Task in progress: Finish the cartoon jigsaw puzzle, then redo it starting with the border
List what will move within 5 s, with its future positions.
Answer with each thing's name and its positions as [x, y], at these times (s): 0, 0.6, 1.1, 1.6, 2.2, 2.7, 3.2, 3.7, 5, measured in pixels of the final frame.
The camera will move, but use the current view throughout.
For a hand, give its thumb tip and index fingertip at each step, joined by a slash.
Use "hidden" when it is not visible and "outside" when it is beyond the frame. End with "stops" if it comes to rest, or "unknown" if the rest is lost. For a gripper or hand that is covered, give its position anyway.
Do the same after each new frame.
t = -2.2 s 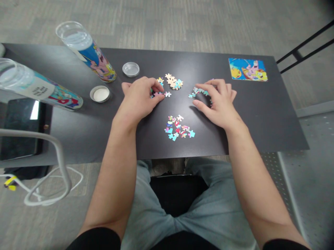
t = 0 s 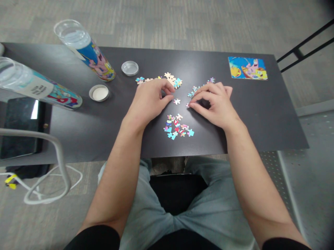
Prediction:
pink puzzle piece: [188, 106] [196, 102] [196, 102] hidden hidden hidden hidden hidden hidden
pale lilac puzzle piece: [177, 101] [195, 97] [194, 95] hidden hidden hidden hidden hidden hidden
yellow-green puzzle piece: hidden hidden hidden [176, 91] [181, 95] [181, 98] [194, 98] [181, 117] [181, 117]
light blue puzzle piece: hidden hidden hidden hidden hidden hidden [174, 93] [176, 96] [182, 109]
left hand: [172, 100]/[174, 97] [172, 98]/[176, 82] [174, 96]/[175, 93] [172, 95]/[174, 92] [189, 95]/[182, 84] [177, 91]/[176, 85] [171, 98]/[173, 91] [172, 98]/[172, 98] [173, 100]/[176, 92]
right hand: [188, 104]/[188, 105] [202, 104]/[196, 93] [186, 107]/[191, 81] [193, 97]/[185, 86] [184, 100]/[181, 89] [183, 99]/[183, 100] [195, 97]/[195, 95] [181, 114]/[181, 112] [184, 108]/[188, 106]

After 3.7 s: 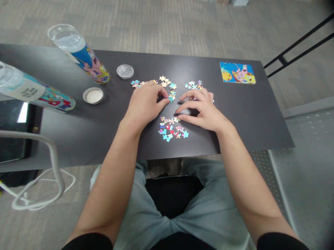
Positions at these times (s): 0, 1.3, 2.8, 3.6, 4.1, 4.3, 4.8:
light blue puzzle piece: [171, 99] [177, 112] [174, 117] stops
turquoise and yellow puzzle piece: hidden [173, 96] [177, 101] [177, 105] [177, 106] [179, 106] [186, 104]
left hand: [168, 101]/[167, 101] [168, 103]/[171, 95] [172, 104]/[178, 98] [166, 100]/[173, 92] [165, 100]/[172, 93] [173, 103]/[179, 101] [174, 104]/[176, 103]
right hand: [176, 117]/[176, 115] [179, 111]/[183, 109] [179, 105]/[178, 100] [182, 105]/[179, 104] [181, 107]/[180, 107] [182, 108]/[182, 107] [188, 106]/[189, 104]

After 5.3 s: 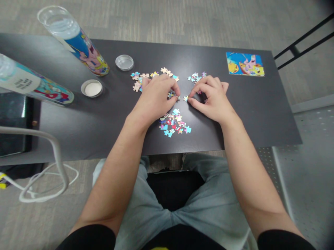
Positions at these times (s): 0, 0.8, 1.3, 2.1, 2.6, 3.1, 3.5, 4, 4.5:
turquoise and yellow puzzle piece: [186, 98] [180, 106] [176, 112] [176, 112] hidden hidden hidden hidden hidden
turquoise puzzle piece: hidden [175, 78] [175, 78] [175, 78] [175, 78] [174, 87] [173, 98] [171, 101] [171, 102]
left hand: [173, 98]/[177, 97] [161, 83]/[166, 82] [162, 87]/[166, 85] [167, 89]/[168, 86] [176, 98]/[179, 86] [174, 94]/[174, 88] [173, 102]/[171, 98] [156, 87]/[157, 86] [148, 84]/[150, 82]
right hand: [189, 99]/[190, 98] [163, 112]/[164, 95] [194, 99]/[204, 75] [202, 91]/[203, 90] [192, 98]/[192, 97] [187, 99]/[184, 97] [181, 96]/[178, 90] [178, 100]/[177, 99] [167, 124]/[168, 95]

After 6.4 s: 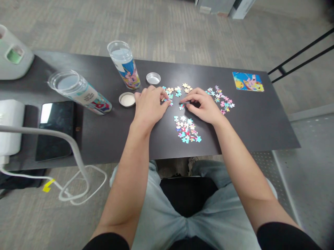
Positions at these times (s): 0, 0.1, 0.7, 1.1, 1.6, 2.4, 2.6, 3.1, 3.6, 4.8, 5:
blue patterned puzzle piece: [182, 106] [181, 109] [178, 115] [178, 115] [178, 115] hidden hidden hidden hidden hidden hidden
purple and blue puzzle piece: [171, 103] [171, 103] [178, 102] [200, 104] hidden hidden hidden hidden hidden hidden hidden
green and cream puzzle piece: hidden hidden hidden hidden hidden hidden hidden hidden hidden [184, 102] [184, 109]
left hand: [167, 102]/[166, 100] [167, 102]/[165, 99] [164, 101]/[162, 97] [163, 104]/[165, 102] [167, 99]/[166, 98] [178, 101]/[181, 94] [177, 100]/[180, 97] [175, 98]/[178, 97] [183, 94]/[183, 91] [177, 83]/[178, 83] [180, 86]/[183, 85]
right hand: [185, 107]/[180, 106] [183, 108]/[181, 109] [182, 109]/[176, 107] [204, 111]/[201, 103] [190, 113]/[186, 105] [201, 110]/[198, 102] [204, 106]/[202, 98] [187, 91]/[185, 90] [195, 96]/[192, 95] [185, 100]/[190, 89] [183, 109]/[186, 91]

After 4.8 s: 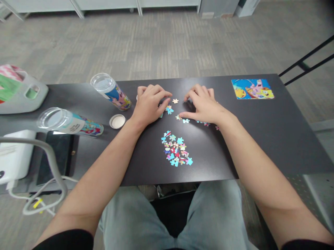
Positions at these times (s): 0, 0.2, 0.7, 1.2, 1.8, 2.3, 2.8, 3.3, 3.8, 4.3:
green and cream puzzle piece: [178, 117] [177, 125] [176, 133] [176, 133] hidden hidden hidden hidden hidden hidden
turquoise puzzle piece: [170, 110] [170, 110] [169, 109] [180, 116] [177, 125] [179, 133] stops
turquoise puzzle piece: hidden hidden hidden hidden [171, 113] [174, 116] [174, 117] [174, 125] [174, 129] [174, 129]
bright blue puzzle piece: hidden hidden hidden hidden hidden hidden hidden [173, 107] [178, 111] [184, 112]
left hand: [168, 100]/[171, 98] [172, 102]/[176, 100] [178, 107]/[178, 107] [179, 110]/[176, 114] [169, 111]/[169, 105] [170, 115]/[171, 111] [172, 114]/[171, 113] [172, 107]/[171, 108] [178, 110]/[176, 106] [170, 115]/[170, 109]
right hand: [180, 114]/[185, 103] [177, 124]/[180, 105] [179, 130]/[179, 105] [182, 103]/[185, 94] [175, 122]/[175, 106] [177, 118]/[177, 111] [177, 118]/[176, 117] [176, 120]/[177, 113] [178, 108]/[181, 111] [184, 109]/[188, 108]

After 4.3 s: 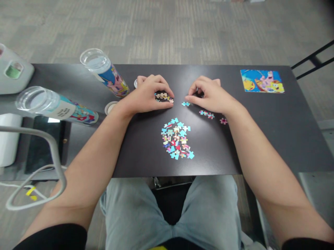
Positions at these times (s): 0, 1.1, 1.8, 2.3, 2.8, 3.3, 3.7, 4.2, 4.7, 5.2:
yellow and pink puzzle piece: [171, 101] [183, 109] [198, 99] hidden hidden hidden hidden hidden hidden hidden
yellow puzzle piece: hidden [168, 98] [168, 98] [174, 99] [181, 98] [188, 97] [193, 96] hidden hidden hidden
cream patterned puzzle piece: hidden hidden hidden [166, 85] [177, 102] [173, 118] [173, 117] [173, 117] hidden hidden
teal puzzle piece: hidden [161, 104] [161, 104] [161, 104] [161, 104] [161, 104] [169, 107] [176, 107] [176, 119] [176, 119]
pale green patterned puzzle piece: hidden hidden hidden hidden hidden hidden hidden [159, 103] [170, 105] [175, 108]
left hand: [171, 105]/[171, 100] [164, 93]/[163, 92] [165, 93]/[164, 96] [163, 87]/[166, 85] [175, 101]/[175, 96] [163, 99]/[163, 95] [170, 105]/[169, 98] [163, 95]/[163, 93] [169, 104]/[163, 98] [168, 107]/[165, 102]
right hand: [186, 100]/[191, 99] [183, 104]/[183, 95] [193, 97]/[196, 86] [179, 104]/[179, 104] [185, 98]/[182, 93] [171, 112]/[172, 91] [195, 70]/[196, 68] [174, 104]/[176, 88] [175, 102]/[174, 91] [173, 110]/[175, 107]

